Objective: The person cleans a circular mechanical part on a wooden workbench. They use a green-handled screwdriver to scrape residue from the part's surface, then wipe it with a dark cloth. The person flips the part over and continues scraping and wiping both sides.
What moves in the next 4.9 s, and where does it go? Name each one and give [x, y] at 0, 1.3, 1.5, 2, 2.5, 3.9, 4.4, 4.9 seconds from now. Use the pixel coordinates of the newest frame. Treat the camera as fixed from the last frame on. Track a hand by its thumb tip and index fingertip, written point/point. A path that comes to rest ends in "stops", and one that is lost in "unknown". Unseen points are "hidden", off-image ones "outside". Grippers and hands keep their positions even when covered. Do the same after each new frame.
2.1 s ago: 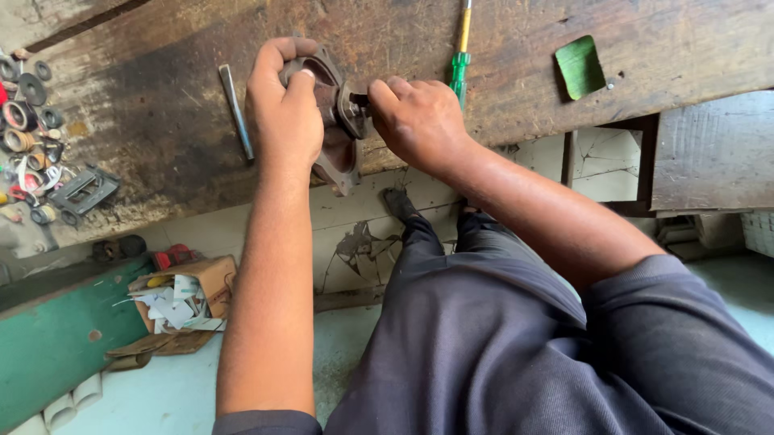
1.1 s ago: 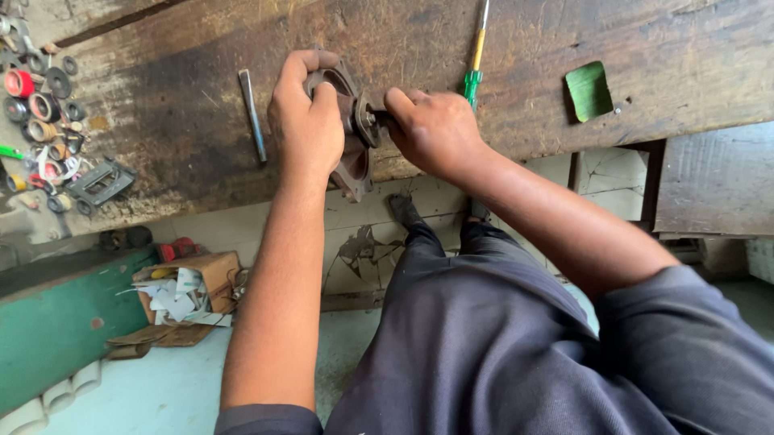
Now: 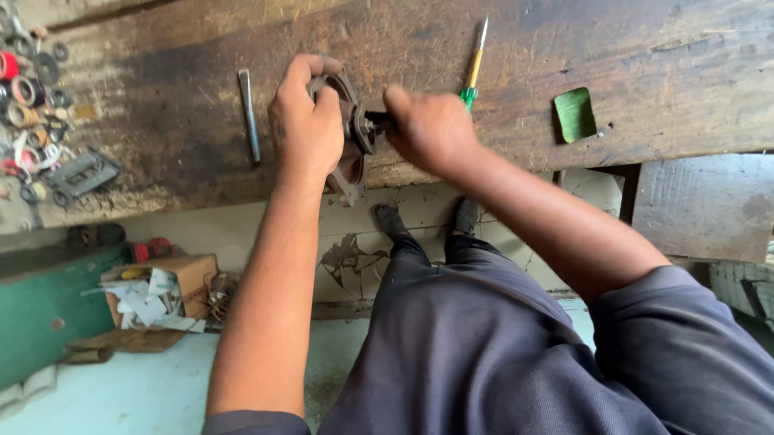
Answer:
rusty round flanged metal housing: [347, 132] [346, 156] [345, 155] [349, 150] [351, 148] [356, 129] [369, 122] [367, 120]
small flat metal scraper blade: [380, 118] [379, 157] [376, 154] [380, 158] [379, 150] [416, 174] [403, 125] [396, 136]
left hand: [321, 89]/[330, 66] [328, 137]/[336, 120] [327, 145]/[333, 118] [329, 135]/[335, 110] [335, 127]/[344, 106] [345, 110]/[329, 65] [366, 78]/[360, 42] [365, 76]/[361, 41]
right hand: [386, 128]/[402, 111] [383, 168]/[398, 149] [388, 162]/[398, 149] [379, 166]/[392, 149] [388, 156]/[398, 145] [416, 182]/[430, 174] [411, 139]/[417, 143] [399, 141]/[415, 133]

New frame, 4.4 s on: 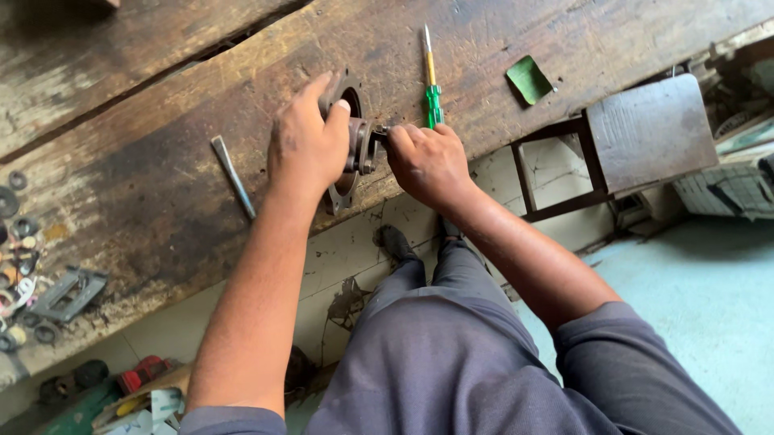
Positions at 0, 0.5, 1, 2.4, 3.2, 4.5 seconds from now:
rusty round flanged metal housing: [351, 143] [348, 142] [350, 141] [361, 144] [341, 136] [329, 145]
small flat metal scraper blade: [381, 138] [378, 149] [379, 144] [387, 143] [392, 130] [363, 141]
left hand: [339, 103]/[321, 76] [337, 102]/[321, 75] [336, 102]/[323, 73] [350, 95]/[335, 71] [326, 92]/[309, 67] [300, 115]/[276, 101]
right hand: [392, 148]/[400, 149] [382, 153]/[394, 140] [386, 151]/[397, 143] [389, 149]/[403, 143] [391, 134]/[402, 133] [367, 152]/[369, 134]

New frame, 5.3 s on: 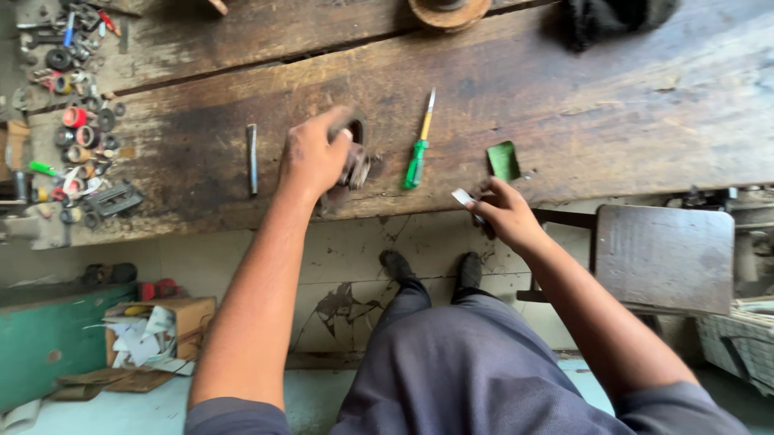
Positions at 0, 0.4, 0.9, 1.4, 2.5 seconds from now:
rusty round flanged metal housing: [348, 161] [372, 199] [365, 196] [359, 167] [353, 165]
small flat metal scraper blade: [467, 199] [510, 229] [521, 213] [657, 84] hidden
dark cloth: [614, 18] [614, 18] [614, 18] [614, 18] [589, 28]
left hand: [346, 134]/[347, 105] [390, 237]/[406, 202] [378, 230]/[400, 203] [357, 157]/[360, 133] [345, 147]/[337, 127]
right hand: [470, 205]/[475, 198] [512, 235]/[522, 229] [525, 222]/[532, 210] [645, 82]/[676, 61] [685, 4]/outside

